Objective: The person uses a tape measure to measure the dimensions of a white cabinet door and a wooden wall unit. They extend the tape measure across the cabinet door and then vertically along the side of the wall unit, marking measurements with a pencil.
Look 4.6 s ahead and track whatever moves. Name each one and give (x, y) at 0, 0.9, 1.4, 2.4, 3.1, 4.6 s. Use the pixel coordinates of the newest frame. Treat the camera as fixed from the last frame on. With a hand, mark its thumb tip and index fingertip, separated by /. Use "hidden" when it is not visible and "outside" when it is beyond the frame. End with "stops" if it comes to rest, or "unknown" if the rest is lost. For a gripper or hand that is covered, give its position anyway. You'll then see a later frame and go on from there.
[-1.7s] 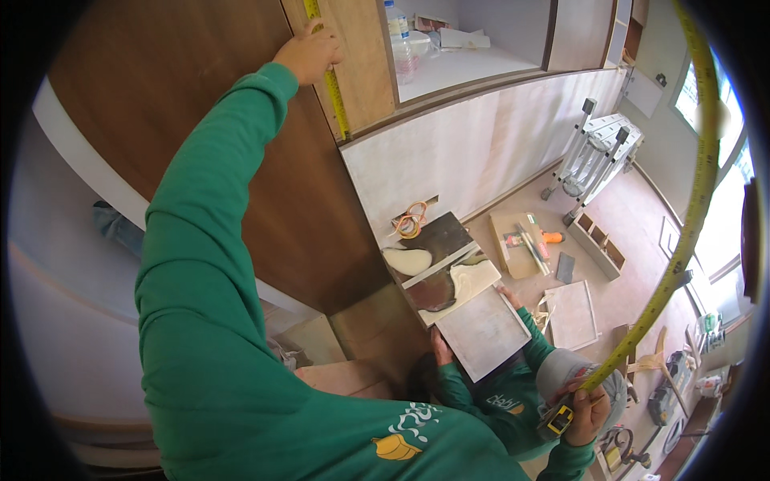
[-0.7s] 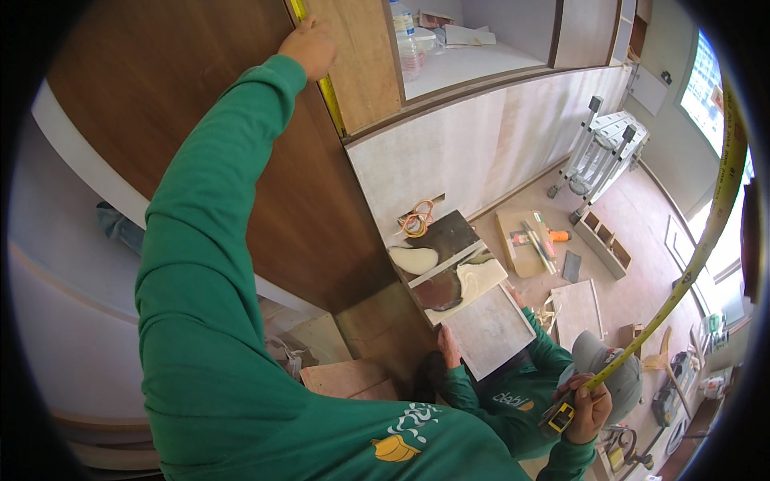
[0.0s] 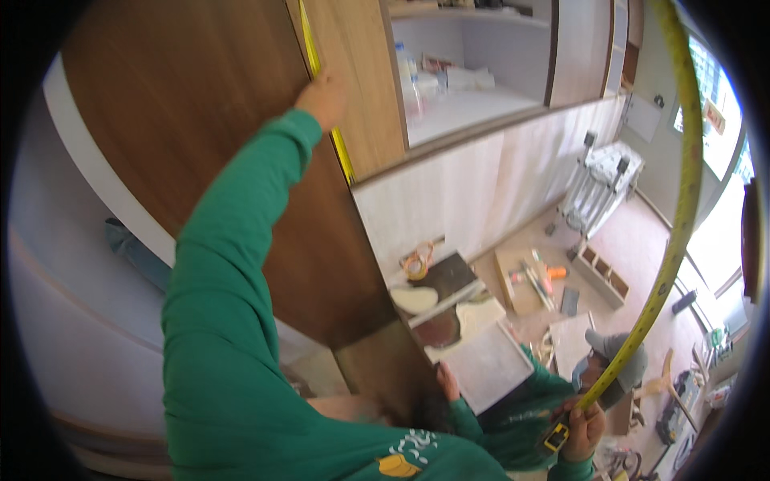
yellow tape measure: (556, 437) (566, 414) (556, 418) (586, 424) (589, 412) (594, 406)
left hand: (336, 110)/(334, 101) (339, 117)/(330, 71) (336, 114)/(325, 74) unknown
right hand: (579, 405)/(569, 409) (584, 386)/(575, 392) (580, 394)/(569, 398) (616, 390)/(603, 399) (616, 378)/(605, 385) (617, 372)/(607, 380)

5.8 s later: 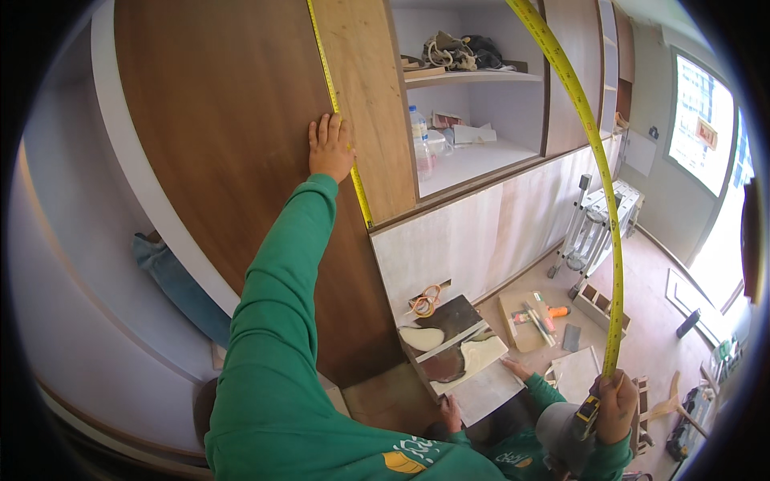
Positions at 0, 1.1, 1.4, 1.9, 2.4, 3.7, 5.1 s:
yellow tape measure: (587, 411) (587, 419) (587, 421) (588, 425) stops
left hand: (353, 149)/(344, 121) (346, 146)/(336, 146) (350, 144)/(335, 146) (348, 139)/(332, 142) (351, 138)/(334, 140) (341, 120)/(346, 114) (351, 113)/(353, 110)
right hand: (608, 379)/(600, 389) (609, 391)/(599, 396) (608, 396)/(599, 402) (609, 402)/(601, 408) (610, 405)/(600, 411) stops

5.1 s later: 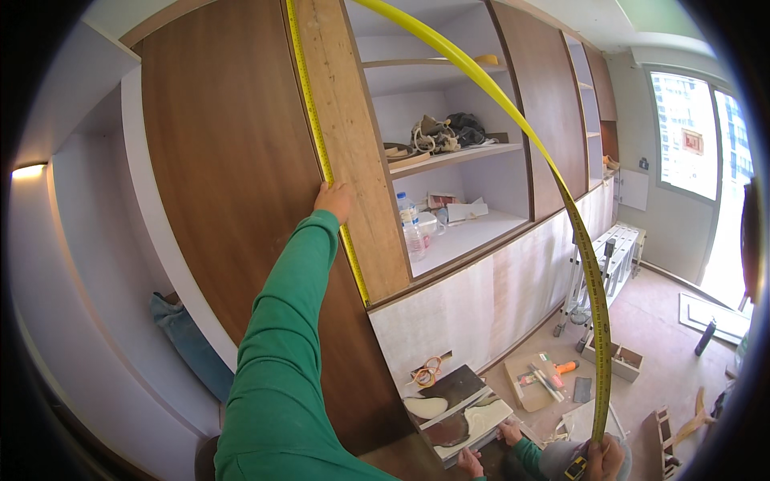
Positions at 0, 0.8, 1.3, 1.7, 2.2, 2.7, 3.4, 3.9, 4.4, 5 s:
yellow tape measure: (576, 467) (570, 473) (570, 471) (581, 464) (594, 460) (597, 453) (603, 440) stops
right hand: (596, 442)/(588, 453) (591, 444)/(582, 456) (592, 444)/(583, 455) (603, 434)/(593, 445) (615, 425)/(608, 434) (617, 415)/(612, 425) (620, 401)/(616, 411) stops

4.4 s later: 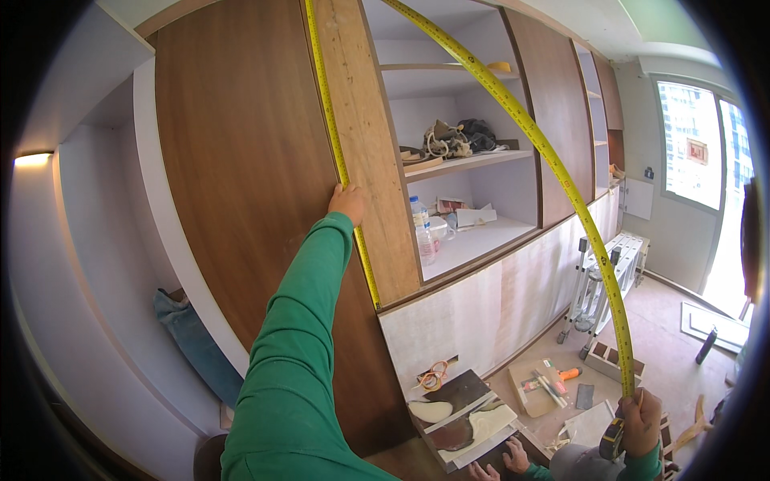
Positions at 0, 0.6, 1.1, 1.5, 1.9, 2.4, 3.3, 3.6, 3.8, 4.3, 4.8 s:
left hand: (357, 207)/(359, 204) (355, 204)/(357, 199) (359, 204)/(362, 200) (359, 206)/(361, 203) (353, 203)/(352, 199) (354, 203)/(356, 202) (378, 286)/(378, 283) (376, 291)/(376, 289) (378, 299)/(377, 296) (381, 304)/(381, 302) (393, 307)/(392, 308)
right hand: (628, 400)/(625, 410) (631, 402)/(625, 412) (633, 400)/(628, 410) (634, 404)/(628, 416) (642, 410)/(635, 420) (646, 408)/(637, 415) (636, 410)/(630, 421) (631, 414)/(631, 416) (631, 414)/(627, 421) (629, 409)/(623, 421) (630, 417)/(622, 429)

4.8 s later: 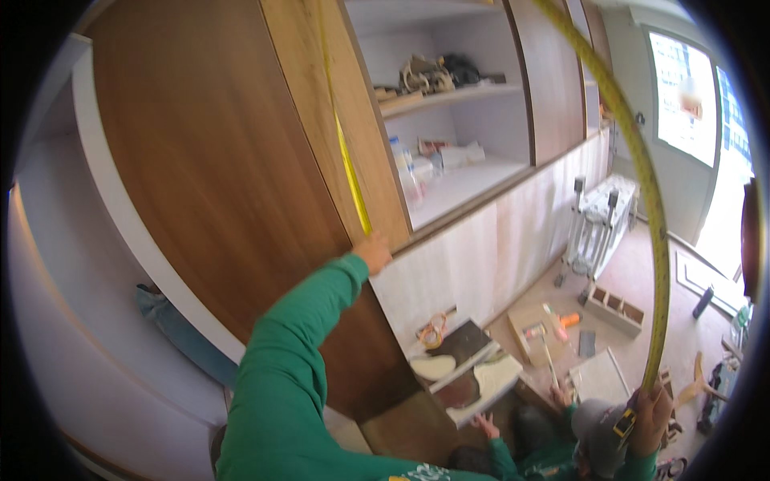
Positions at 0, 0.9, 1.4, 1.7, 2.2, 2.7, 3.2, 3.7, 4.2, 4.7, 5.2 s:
yellow tape measure: (624, 422) (612, 439) (590, 451) (572, 462) (545, 473) (534, 476) (526, 479) (534, 474) (583, 471) (584, 475) (574, 469)
left hand: (385, 261)/(383, 262) (399, 309)/(400, 312) (403, 323)/(407, 325) (400, 325)/(404, 327) (397, 319)/(401, 321) (396, 320)/(399, 322) (397, 319)/(400, 319) (390, 305)/(392, 305) (384, 248)/(388, 249) (403, 225)/(404, 225) (409, 226)/(412, 224)
right hand: (648, 391)/(639, 402) (634, 412)/(630, 423) (609, 423)/(601, 434) (592, 433)/(581, 442) (561, 444)/(553, 452) (546, 452)/(538, 455) (539, 454)/(529, 461) (543, 447)/(539, 455) (601, 440)/(593, 447) (605, 447)/(595, 455) (597, 442)/(587, 449)

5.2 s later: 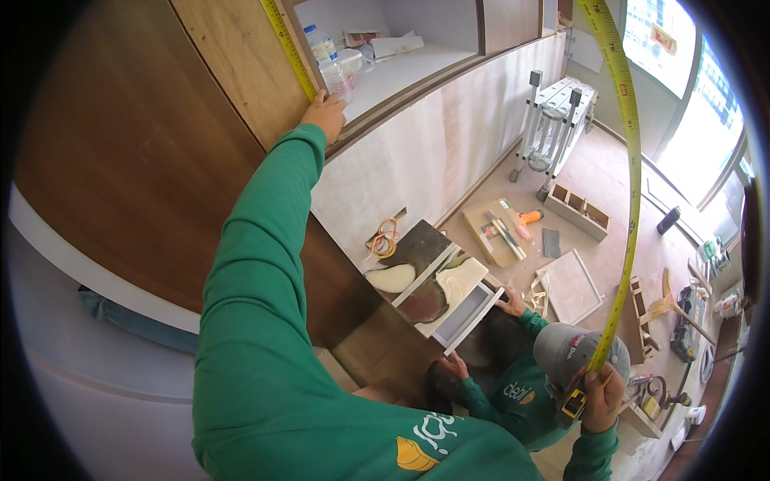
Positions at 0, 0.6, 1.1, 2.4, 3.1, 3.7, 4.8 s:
yellow tape measure: (574, 404) (562, 373) (561, 373) (553, 384) (619, 382) (700, 303) (586, 256)
right hand: (594, 371)/(583, 378) (585, 349)/(574, 352) (584, 350)/(574, 354) (574, 360)/(565, 368) (659, 349)/(646, 355) (745, 259)/(735, 266) (639, 236)/(643, 205)

